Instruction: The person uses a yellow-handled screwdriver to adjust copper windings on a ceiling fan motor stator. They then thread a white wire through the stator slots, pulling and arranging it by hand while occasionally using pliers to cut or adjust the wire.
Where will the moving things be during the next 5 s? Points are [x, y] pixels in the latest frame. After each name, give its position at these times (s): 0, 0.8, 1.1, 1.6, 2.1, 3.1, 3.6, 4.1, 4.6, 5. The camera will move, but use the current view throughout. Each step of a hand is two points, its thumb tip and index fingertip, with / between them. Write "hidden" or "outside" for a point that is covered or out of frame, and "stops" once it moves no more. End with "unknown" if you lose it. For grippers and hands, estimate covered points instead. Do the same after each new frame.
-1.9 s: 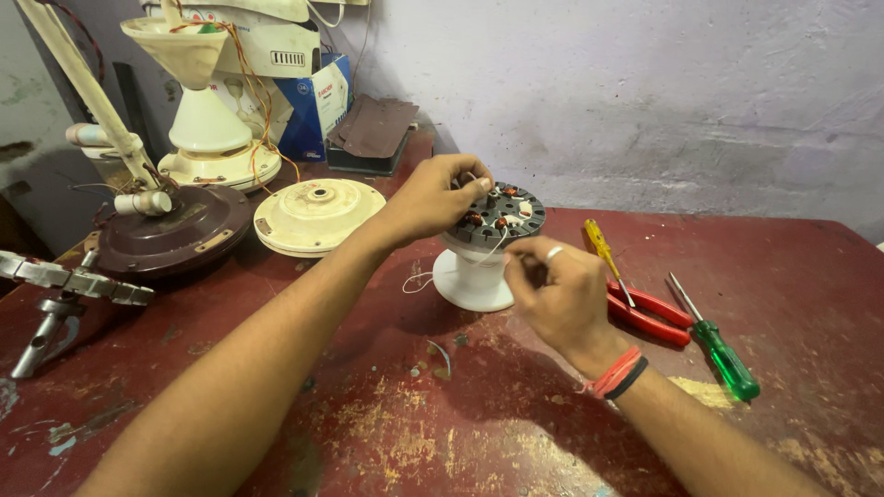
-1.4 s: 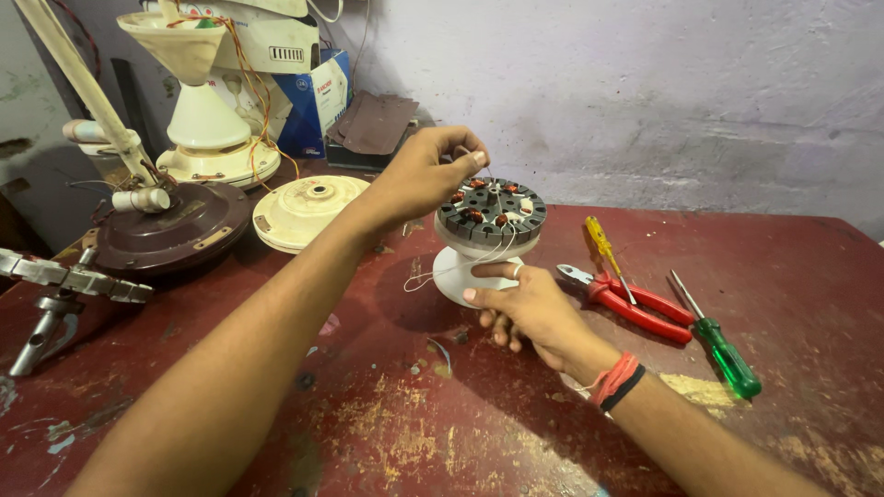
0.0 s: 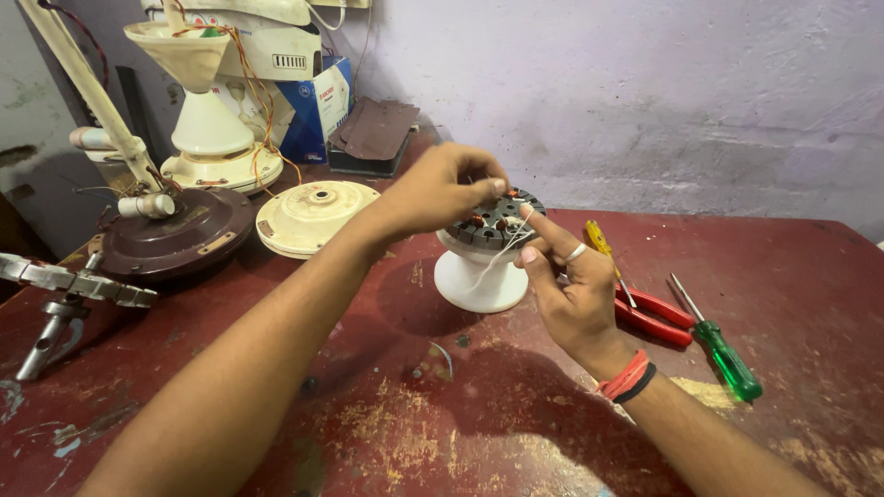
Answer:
white thread-like wire: [506, 248] [522, 241] [539, 224] [545, 224] [530, 262] [538, 248] [515, 316] [481, 329] [494, 352] [477, 344]
left hand: [504, 187]/[503, 194] [530, 203]/[536, 200] [528, 224]/[529, 214] [532, 249]/[522, 245] [536, 250]/[528, 242] [488, 209]/[480, 212] [493, 251]/[480, 251] [490, 249]/[484, 294] [530, 333]/[525, 347] [502, 343]/[492, 359]
right hand: [526, 252]/[525, 209] [528, 236]/[534, 209] [535, 232]/[534, 227] [539, 231]/[540, 227] [541, 231]/[542, 227] [575, 266]/[563, 274] [522, 429]/[548, 425] [459, 432]/[457, 436] [467, 466]/[486, 443] [584, 213]/[565, 242]

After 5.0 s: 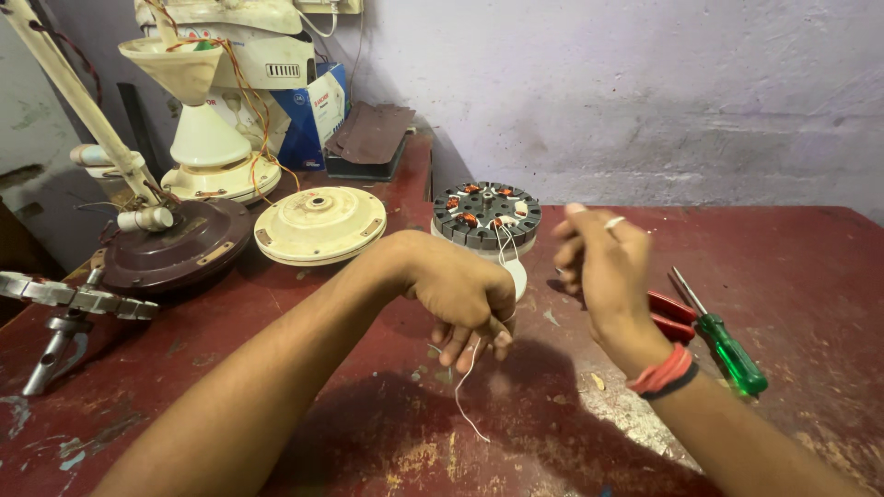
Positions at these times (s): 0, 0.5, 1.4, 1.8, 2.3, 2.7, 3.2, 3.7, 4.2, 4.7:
white thread-like wire: [477, 345] [512, 276] [538, 283] [530, 295] [549, 323] [530, 292] [531, 340] [553, 338] [538, 283] [541, 280]
left hand: [501, 343]/[493, 360] [507, 336]/[499, 352] [517, 312]/[537, 331] [521, 354]/[543, 377] [544, 456]/outside [462, 322]/[474, 298] [479, 231]/[483, 218] [503, 230]/[497, 218] stops
right hand: [580, 209]/[562, 239] [560, 221]/[553, 233] [541, 227]/[541, 217] [574, 212]/[575, 201] [528, 268]/[524, 292] [583, 209]/[565, 226] [504, 262]/[510, 298] [536, 248]/[538, 257] [538, 240]/[537, 255] [572, 211]/[556, 233]

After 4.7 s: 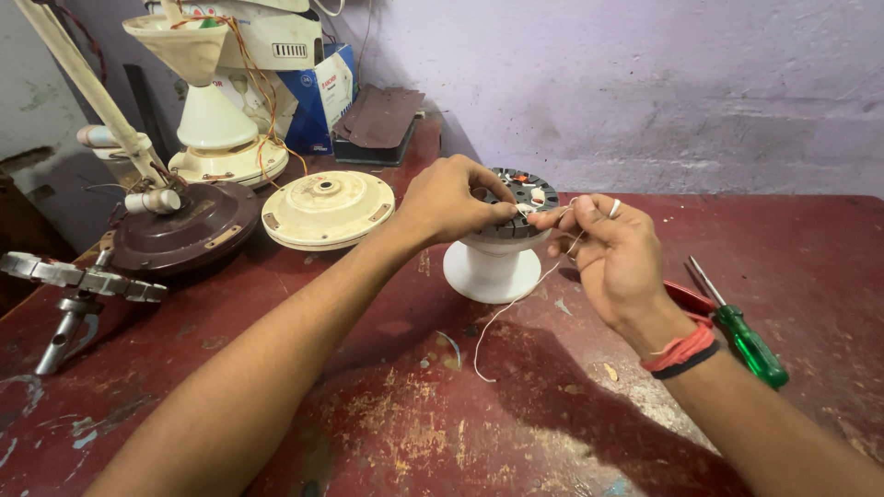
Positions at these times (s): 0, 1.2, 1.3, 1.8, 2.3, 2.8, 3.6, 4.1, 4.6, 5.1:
white thread-like wire: [552, 268] [476, 305] [492, 307] [540, 296] [532, 305] [523, 314] [521, 311] [518, 302] [572, 285] [604, 285]
left hand: [510, 214]/[510, 201] [510, 214]/[505, 203] [512, 215]/[507, 203] [504, 212]/[504, 201] [502, 212]/[501, 204] [507, 212]/[501, 203] [504, 211]/[500, 201] [508, 212]/[500, 203] [491, 218]/[506, 203] [503, 271]/[514, 267]
right hand: [587, 197]/[570, 220] [557, 216]/[539, 239] [547, 221]/[531, 240] [545, 227]/[527, 236] [531, 241]/[526, 247] [518, 249]/[531, 259] [517, 258]/[526, 260] [520, 255]/[531, 264] [580, 215]/[575, 226] [652, 188]/[635, 209]

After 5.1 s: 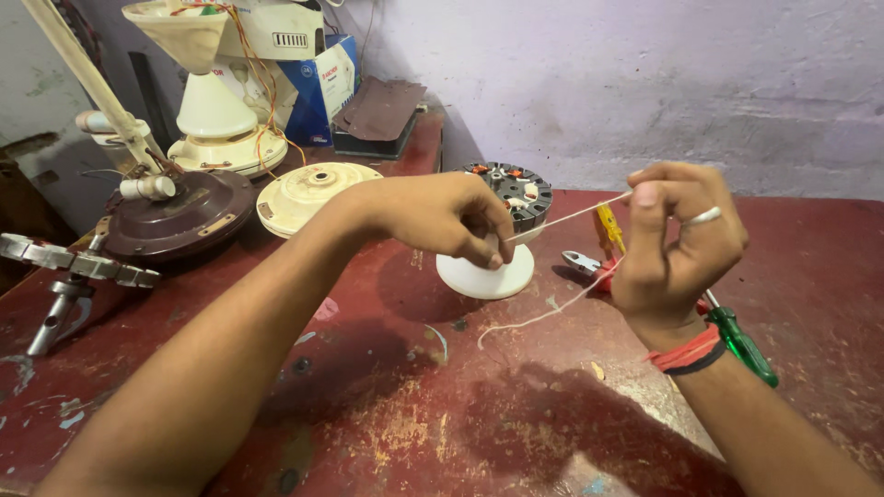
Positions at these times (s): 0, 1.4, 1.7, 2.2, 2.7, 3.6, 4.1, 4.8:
white thread-like wire: [594, 283] [624, 250] [603, 270] [533, 294] stops
left hand: [494, 266]/[506, 262] [525, 189]/[532, 157] [550, 182]/[553, 186] [532, 155]/[530, 161] [550, 183]/[546, 193] [494, 188]/[500, 187] [500, 202]/[507, 201] [498, 204]/[508, 202]
right hand: [645, 186]/[628, 207] [601, 191]/[610, 181] [567, 209]/[573, 201] [612, 200]/[600, 176] [552, 202]/[555, 192] [543, 219]/[543, 229] [535, 228]/[542, 226] [542, 219]/[540, 231]

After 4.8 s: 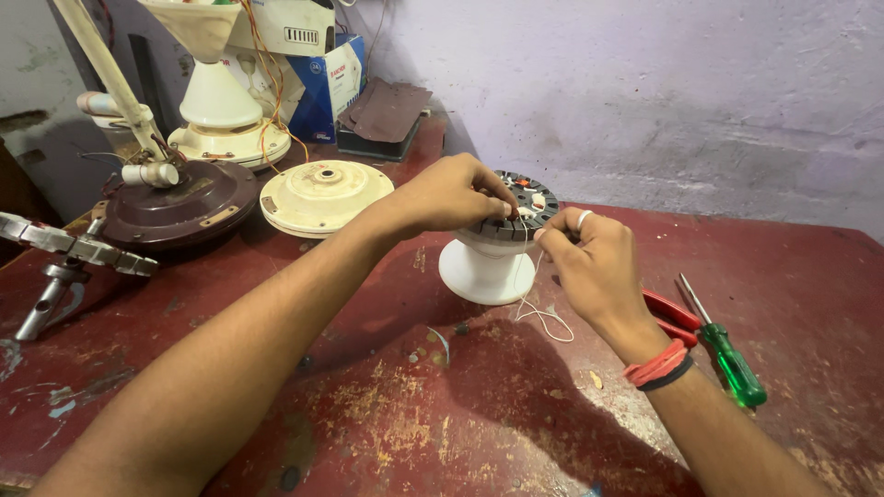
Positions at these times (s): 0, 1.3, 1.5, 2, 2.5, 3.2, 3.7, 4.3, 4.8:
white thread-like wire: [530, 304] [524, 312] [524, 312] [523, 311] [526, 310] [552, 290] [549, 250] [559, 234] [553, 233]
left hand: [502, 211]/[512, 210] [498, 199]/[511, 193] [499, 203]/[512, 200] [505, 203]/[504, 200] [501, 182]/[496, 187] [484, 161]/[485, 170] [435, 115]/[444, 126] [457, 114]/[475, 122] [559, 192]/[558, 207]
right hand: [545, 229]/[542, 240] [533, 231]/[542, 233] [530, 231]/[536, 229] [529, 231]/[536, 228] [533, 239]/[540, 245] [569, 241]/[566, 235] [620, 337]/[586, 324] [625, 269]/[600, 277] [595, 249]/[583, 268]

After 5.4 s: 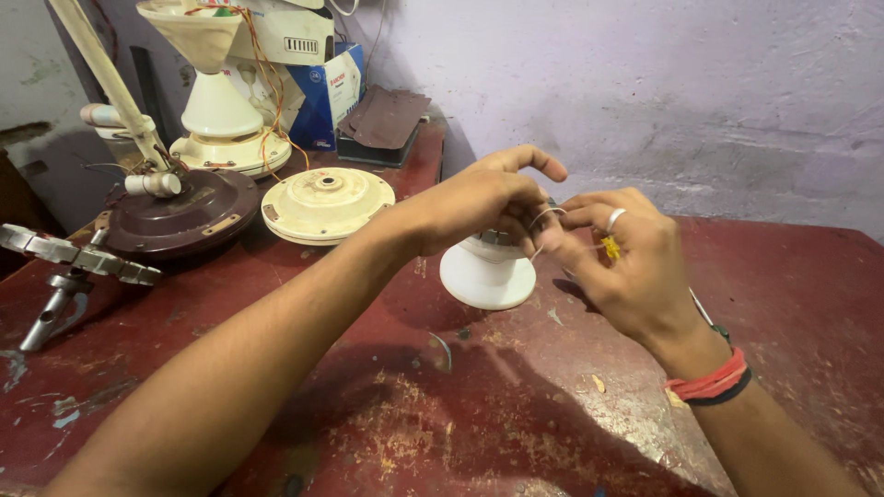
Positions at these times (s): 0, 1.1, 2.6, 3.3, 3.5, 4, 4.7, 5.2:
white thread-like wire: [543, 221] [496, 311] [518, 344] [475, 337] [492, 348] [511, 365] [504, 379] [474, 364]
left hand: [535, 195]/[559, 181] [508, 260]/[471, 281] [487, 219]/[491, 210] [500, 219]/[501, 215] [504, 212]/[502, 206] [506, 254]/[501, 215] [506, 245]/[500, 221] [504, 247]/[508, 224]
right hand: [551, 240]/[559, 225] [467, 459]/[493, 432] [547, 261]/[533, 265] [538, 255]/[530, 269] [542, 263]/[528, 269] [526, 283]/[536, 292] [503, 282]/[517, 299] [503, 293]/[509, 301]

